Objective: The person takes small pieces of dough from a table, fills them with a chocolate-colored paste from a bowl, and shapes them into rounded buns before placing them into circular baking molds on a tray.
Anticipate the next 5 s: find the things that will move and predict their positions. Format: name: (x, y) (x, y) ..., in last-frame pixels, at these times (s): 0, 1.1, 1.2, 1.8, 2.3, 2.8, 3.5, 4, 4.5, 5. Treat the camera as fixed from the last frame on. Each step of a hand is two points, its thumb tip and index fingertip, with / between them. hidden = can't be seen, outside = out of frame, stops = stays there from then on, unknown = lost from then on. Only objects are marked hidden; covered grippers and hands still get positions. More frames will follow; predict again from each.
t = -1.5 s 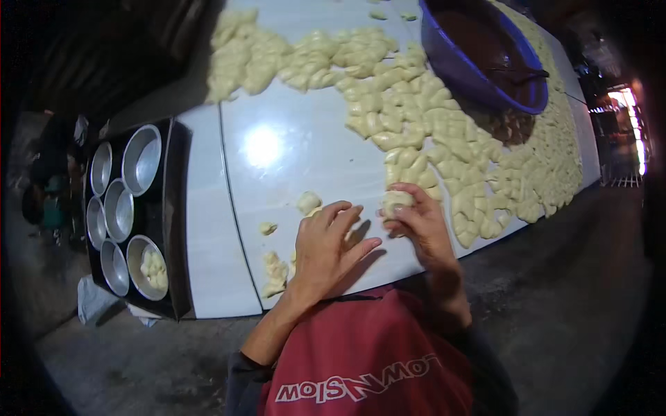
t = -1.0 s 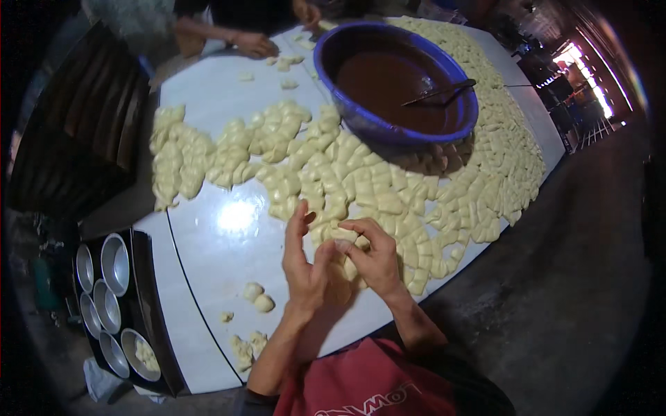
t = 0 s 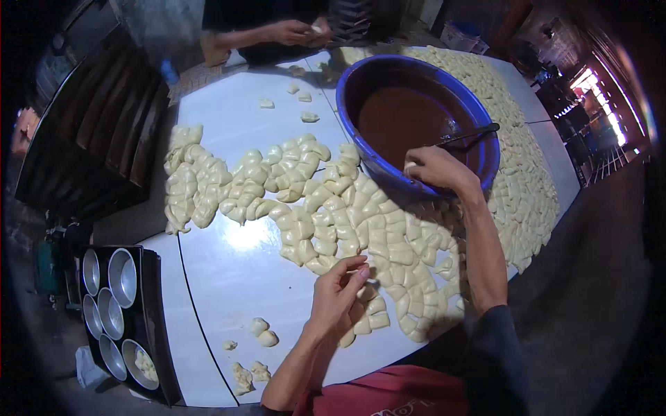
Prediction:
pale dough piece: (412, 168) (281, 296) (280, 298) (278, 312) (284, 315) (256, 302) stops
pale dough piece: hidden (288, 359) (288, 359) (288, 359) (288, 359) (288, 359) (284, 342) (320, 329) (419, 162) (411, 156)
left hand: (363, 269)/(363, 258) (273, 287)/(280, 276) (270, 288)/(278, 279) (271, 310)/(276, 297) (266, 327)/(248, 301) (259, 312)/(238, 280) (282, 347)/(282, 336) (346, 341)/(308, 292) (361, 296)/(356, 272) (355, 292)/(352, 278)
right hand: (412, 173)/(412, 168) (285, 298)/(282, 290) (284, 301)/(282, 292) (273, 303)/(280, 297) (286, 314)/(287, 306) (258, 296)/(262, 285) (289, 338)/(287, 324) (323, 321)/(318, 307) (421, 145)/(419, 146) (401, 148)/(401, 152)

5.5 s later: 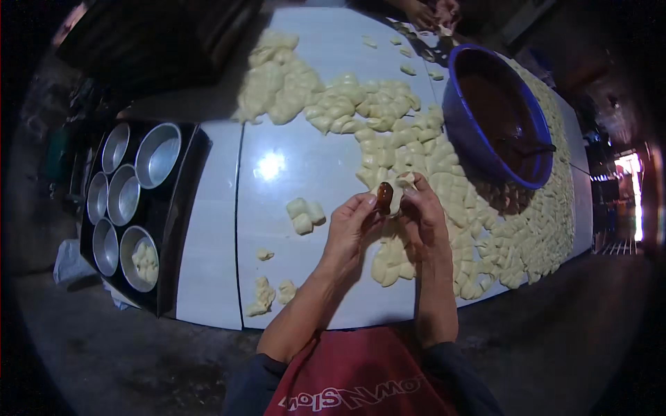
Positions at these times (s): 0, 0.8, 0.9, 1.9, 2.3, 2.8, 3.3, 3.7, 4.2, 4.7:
pale dough piece: (389, 198) (331, 224) (330, 222) (322, 225) (319, 231) stops
pale dough piece: (286, 292) (286, 292) (286, 292) (286, 292) (286, 292) (310, 281) (326, 257) (396, 233) (487, 141) (493, 135)
left hand: (370, 194)/(379, 194) (328, 214)/(333, 207) (327, 223)/(332, 211) (260, 254)/(255, 239) (262, 267)/(258, 257) (295, 295)/(281, 273) (311, 262)/(310, 243) (418, 255)/(404, 195) (400, 228)/(399, 210) (411, 224)/(410, 211)
right hand: (404, 190)/(400, 173) (333, 237)/(331, 219) (333, 235)/(333, 219) (328, 214)/(340, 213) (302, 276)/(304, 255) (308, 275)/(302, 261) (325, 260)/(329, 251) (405, 226)/(403, 210) (487, 134)/(485, 135) (502, 118)/(499, 119)

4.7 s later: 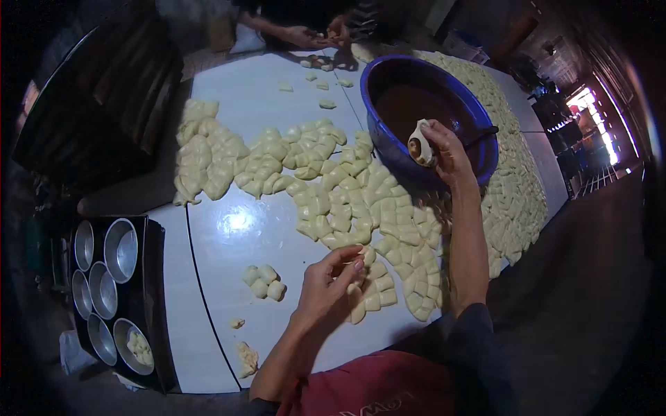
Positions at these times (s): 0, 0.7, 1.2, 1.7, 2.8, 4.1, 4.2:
pale dough piece: (420, 146) (421, 145) (360, 227) (271, 274) (273, 325) (263, 300) (263, 300)
pale dough piece: (247, 357) (247, 357) (247, 357) (247, 357) hidden (250, 351) (266, 355)
left hand: (356, 262)/(355, 249) (322, 273)/(323, 261) (330, 246)/(346, 238) (263, 278)/(265, 266) (270, 323)/(273, 317) (262, 371)/(242, 359) (265, 370)/(247, 359)
right hand: (425, 125)/(422, 126) (418, 144)/(423, 148) (366, 198)/(359, 198) (277, 282)/(272, 266) (273, 318)/(279, 311) (263, 363)/(253, 353) (267, 356)/(261, 349)

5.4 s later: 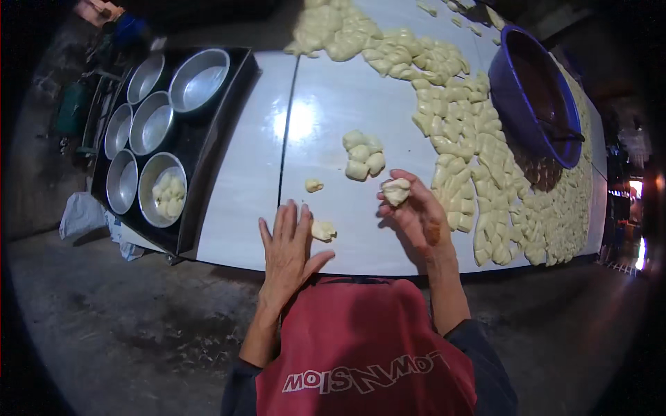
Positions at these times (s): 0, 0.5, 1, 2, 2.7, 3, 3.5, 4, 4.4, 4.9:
pale dough piece: (395, 191) (409, 194) (512, 167) (501, 135) (386, 136) (382, 133) (375, 151) (355, 166) (338, 148) hidden
left hand: (327, 245)/(308, 210) (391, 198)/(388, 186) (517, 186)/(503, 134) (480, 130)/(486, 138) (385, 125)/(380, 115) (377, 131)/(380, 123) (366, 142)/(377, 137) (342, 154)/(353, 150) (327, 143)/(320, 133) (352, 158)/(328, 130)
right hand: (407, 186)/(396, 170) (404, 192)/(405, 183) (520, 161)/(511, 153) (509, 113)/(503, 107) (391, 138)/(386, 127) (383, 155)/(383, 130) (383, 145)/(387, 141) (370, 166)/(364, 148) (354, 126)/(345, 114) (391, 151)/(390, 133)

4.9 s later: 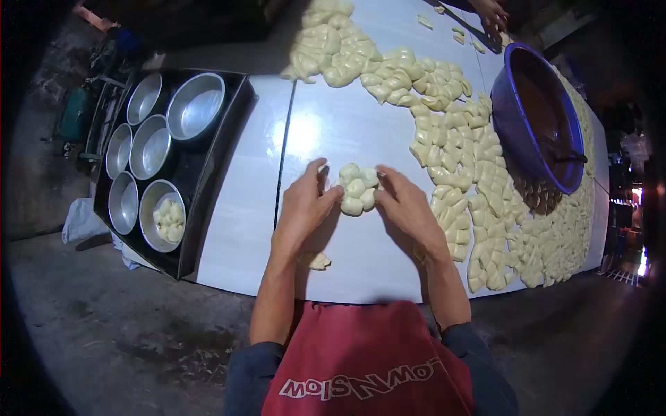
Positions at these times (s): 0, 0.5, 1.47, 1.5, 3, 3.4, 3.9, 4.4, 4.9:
cluster of dough buns: (358, 189) (351, 188) (211, 118) (204, 117) (197, 112) stops
pale dough piece: hidden hidden hidden hidden (434, 179) (409, 200) (457, 206) (530, 133) (539, 137)
left hand: (343, 194)/(321, 163) (346, 205)/(337, 167) (205, 123)/(207, 100) (196, 125)/(197, 100) (424, 200)/(420, 170) (401, 199)/(402, 192) (475, 224)/(467, 173) (447, 191)/(442, 175) (457, 191)/(454, 182)
right hand: (382, 187)/(383, 167) (356, 184)/(345, 171) (229, 112)/(227, 104) (222, 112)/(220, 103) (441, 180)/(438, 155) (418, 197)/(414, 190) (470, 201)/(469, 188) (536, 132)/(534, 130) (539, 121)/(535, 124)

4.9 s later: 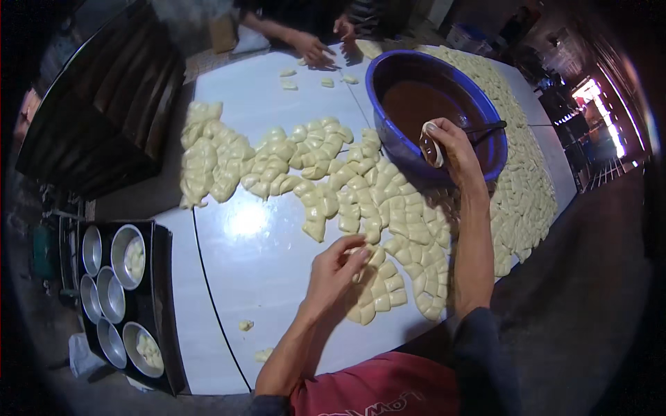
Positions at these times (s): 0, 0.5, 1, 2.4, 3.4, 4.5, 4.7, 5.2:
pale dough piece: (431, 145) (324, 254) (282, 263) (287, 298) (279, 294) stops
pale dough piece: hidden hidden hidden hidden (348, 254) (361, 299) (366, 288) (404, 242)
left hand: (363, 248)/(362, 237) (311, 256)/(326, 250) (279, 266)/(276, 253) (269, 288)/(270, 283) (335, 259)/(342, 244) (363, 319)/(349, 282) (356, 297)/(355, 284) (428, 250)/(399, 203)
right hand: (425, 128)/(423, 133) (334, 231)/(327, 225) (287, 274)/(286, 260) (285, 299)/(289, 288) (350, 263)/(354, 258) (367, 299)/(360, 283) (366, 285)/(367, 274) (426, 221)/(418, 211)

